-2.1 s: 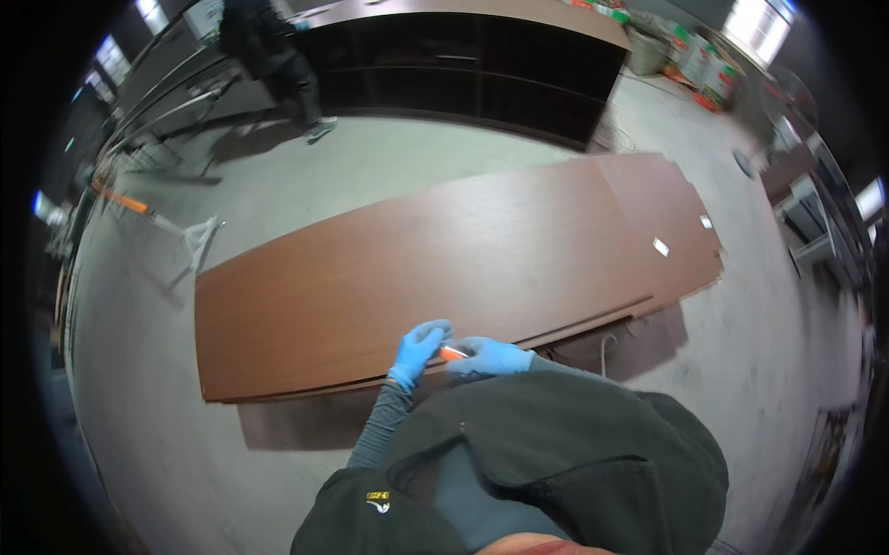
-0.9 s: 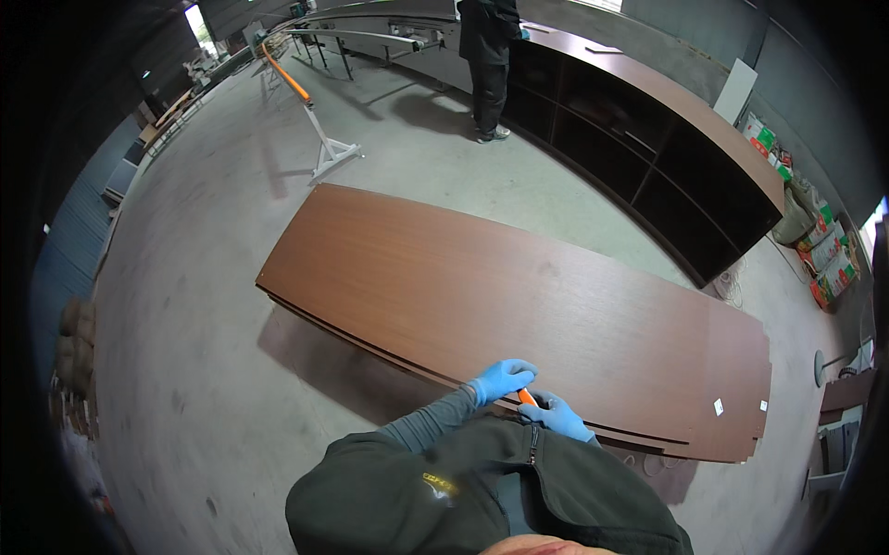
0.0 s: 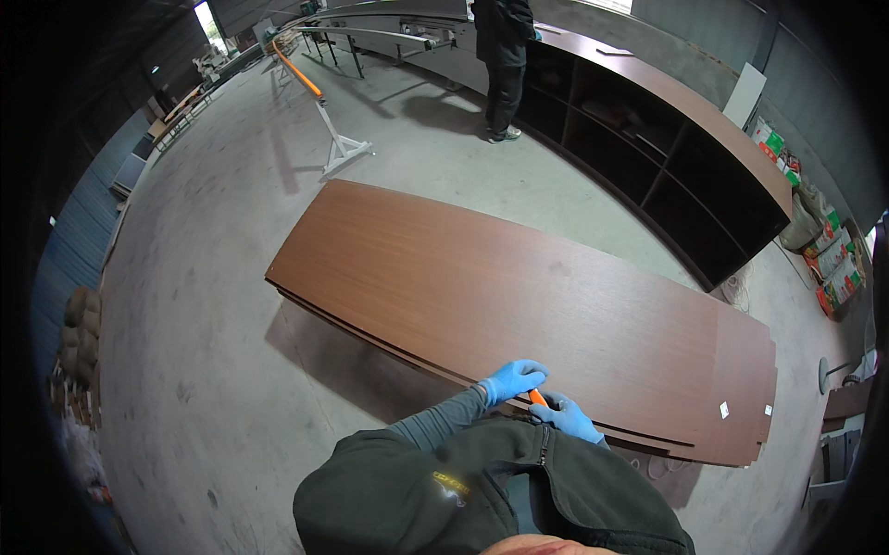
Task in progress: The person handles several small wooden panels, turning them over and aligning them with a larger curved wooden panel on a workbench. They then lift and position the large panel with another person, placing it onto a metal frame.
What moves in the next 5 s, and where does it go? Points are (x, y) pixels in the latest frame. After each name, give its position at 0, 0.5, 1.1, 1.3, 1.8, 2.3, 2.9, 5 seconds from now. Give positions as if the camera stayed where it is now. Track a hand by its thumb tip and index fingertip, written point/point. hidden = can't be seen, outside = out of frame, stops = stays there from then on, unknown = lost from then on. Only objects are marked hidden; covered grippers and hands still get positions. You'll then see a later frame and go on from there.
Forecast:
air blow gun with orange trigger and clear hose: (538, 397) (540, 395) (537, 391) (537, 391) (533, 386) (534, 385) (535, 391) (641, 469)
left hand: (542, 376)/(546, 373) (543, 374)/(547, 371) (540, 370)/(545, 367) (539, 370)/(544, 367) (536, 367)/(540, 364) (536, 365)/(541, 364) (538, 372)/(542, 369) (648, 454)/(649, 445)
right hand: (532, 407)/(534, 397) (534, 403)/(532, 395) (532, 397)/(530, 391) (531, 396)/(529, 392) (528, 392)/(525, 388) (528, 391)/(526, 387) (527, 398)/(528, 394) (644, 482)/(638, 464)

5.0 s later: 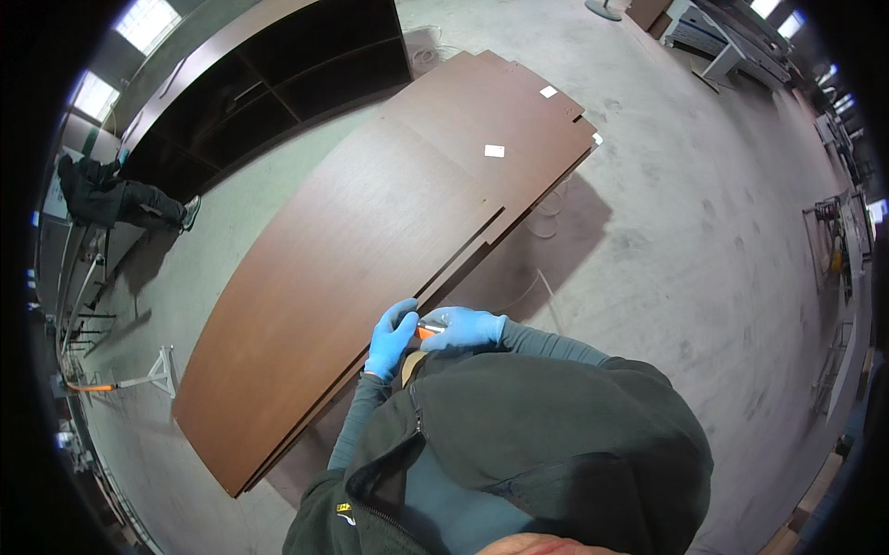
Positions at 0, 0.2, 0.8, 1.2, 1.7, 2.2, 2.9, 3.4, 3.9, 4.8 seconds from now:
air blow gun with orange trigger and clear hose: (426, 330) (418, 329) (381, 297) (384, 291) (311, 359) (263, 431) (241, 441) (237, 440) (231, 466) (225, 459)
left hand: (413, 317)/(414, 303) (402, 314)/(397, 302) (373, 282)/(393, 280) (378, 279)/(393, 276) (303, 382)/(322, 362) (265, 483)/(273, 471) (244, 496)/(248, 494) (226, 482)/(232, 484) (224, 472)/(228, 472) (221, 468)/(226, 471)
right hand: (426, 348)/(423, 328) (414, 346)/(413, 324) (377, 318)/(381, 291) (383, 313)/(385, 290) (319, 373)/(315, 351) (266, 444)/(272, 425) (241, 448)/(249, 440) (239, 449)/(245, 443) (231, 475)/(237, 468) (225, 470)/(232, 459)

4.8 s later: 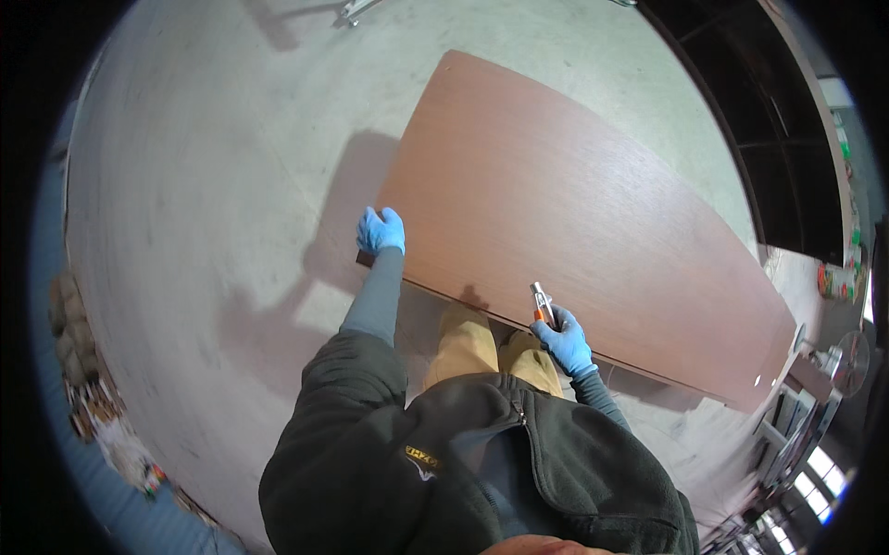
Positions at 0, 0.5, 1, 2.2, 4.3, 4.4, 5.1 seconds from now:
air blow gun with orange trigger and clear hose: (543, 305) (617, 396) (685, 453) (689, 397) (786, 443) (774, 436) (779, 411)
left hand: (390, 209)/(378, 213) (612, 401)/(613, 406) (695, 450)/(691, 453) (699, 392)/(692, 398) (791, 439)/(791, 440) (779, 431)/(779, 433) (783, 405)/(782, 406)
right hand: (536, 324)/(543, 312) (605, 418)/(622, 393) (628, 481)/(645, 472) (683, 477)/(685, 470) unknown

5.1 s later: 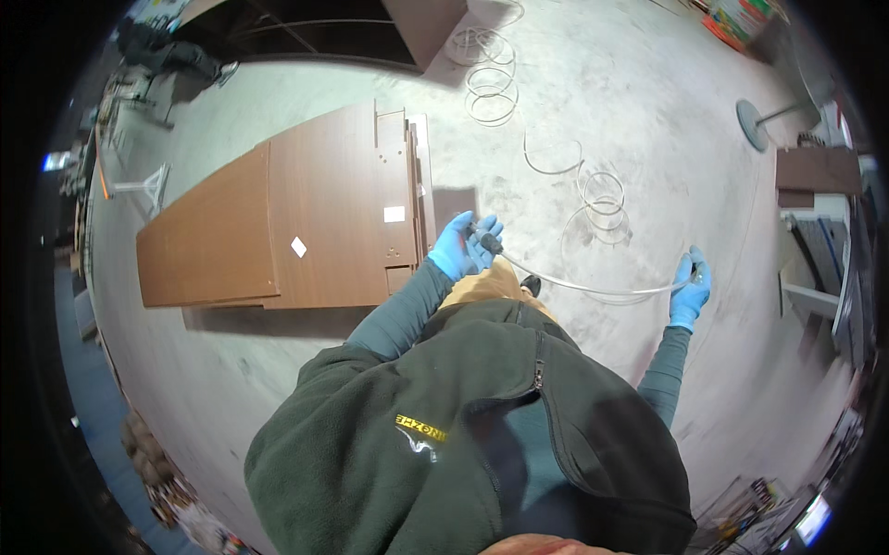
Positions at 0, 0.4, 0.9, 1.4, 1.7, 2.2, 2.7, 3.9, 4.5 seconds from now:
air blow gun with orange trigger and clear hose: (481, 234) (445, 163) (391, 22) outside (274, 26) (232, 29) (192, 30) (208, 3) (195, 12)
left hand: (469, 213)/(490, 215) (428, 149)/(448, 146) (375, 13)/(394, 6) outside (264, 29)/(273, 19) (226, 31)/(232, 23) (190, 32)/(195, 25) outside (191, 10)/(199, 7)
right hand: (686, 259)/(687, 255) (643, 100)/(646, 100) outside outside outside outside outside outside outside

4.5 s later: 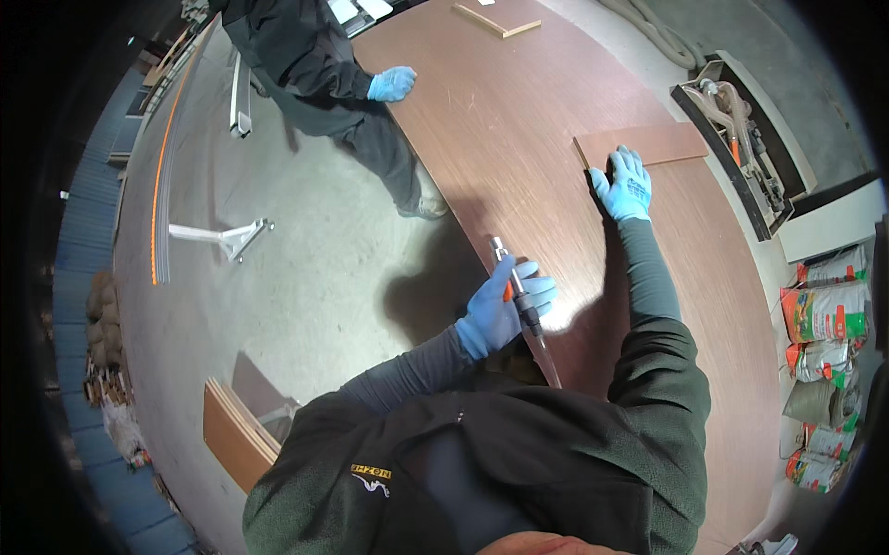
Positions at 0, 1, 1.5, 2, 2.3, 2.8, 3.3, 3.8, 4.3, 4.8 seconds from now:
air blow gun with orange trigger and clear hose: (513, 280) (702, 183) (698, 222) (694, 209) stops
small grooved wooden panel with white label: (497, 15) (497, 15) (504, 17) (512, 88) (510, 99) (493, 59) (482, 10) (497, 26) (473, 22) (484, 29)
narrow wooden panel: (640, 146) (640, 125) stops
left hand: (509, 259)/(535, 269) (544, 56)/(533, 46) (527, 59)/(516, 35) (491, 122)/(474, 90) (497, 130)/(473, 102) (453, 77)/(461, 65) (432, 58)/(428, 23) (447, 65)/(451, 32) (423, 67)/(424, 30) (432, 69)/(431, 33)
right hand: (593, 171)/(614, 156) (675, 211)/(669, 213) (673, 238)/(681, 255) (529, 102)/(559, 93) (520, 109)/(552, 103) (584, 85)/(579, 81) (517, 44)/(518, 54) (531, 46)/(518, 71) (510, 48)/(499, 63) (518, 59)/(512, 73)

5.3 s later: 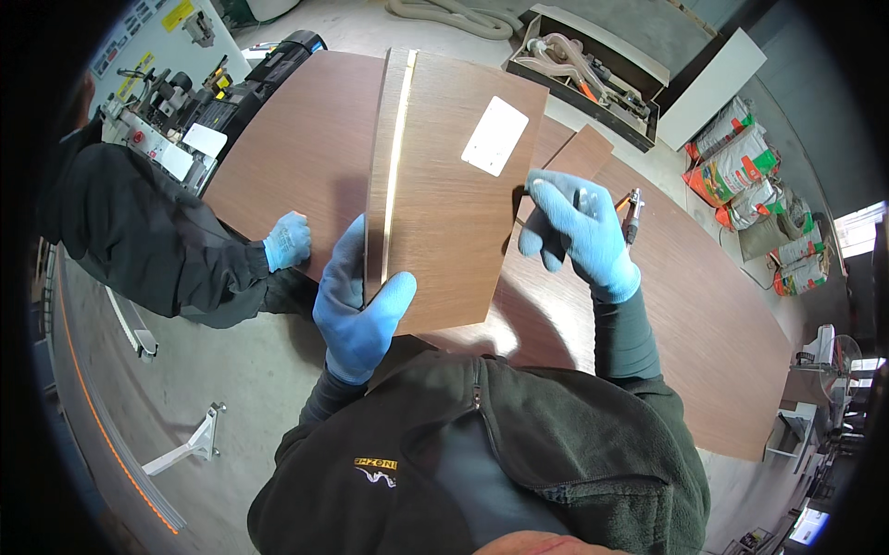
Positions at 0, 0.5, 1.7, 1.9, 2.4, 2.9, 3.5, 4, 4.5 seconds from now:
small grooved wooden panel with white label: (449, 191) (463, 197) (455, 250) (424, 178) (427, 186) (430, 195) (443, 213) (443, 214) (452, 199)
left hand: (400, 281)/(368, 219) (407, 287)/(374, 225) (385, 272)/(402, 241) (368, 250)/(380, 230) (418, 260)/(425, 239) (409, 250)/(428, 235) (423, 267)/(433, 242) (420, 256)/(438, 241) (439, 243)/(438, 231)
right hand: (533, 183)/(513, 190) (544, 176)/(532, 204) (522, 223)/(519, 181) (496, 235)/(516, 220) (505, 223)/(511, 246) (509, 223)/(510, 252) (521, 179)/(521, 173) (515, 216)/(495, 205) (506, 230)/(505, 235)

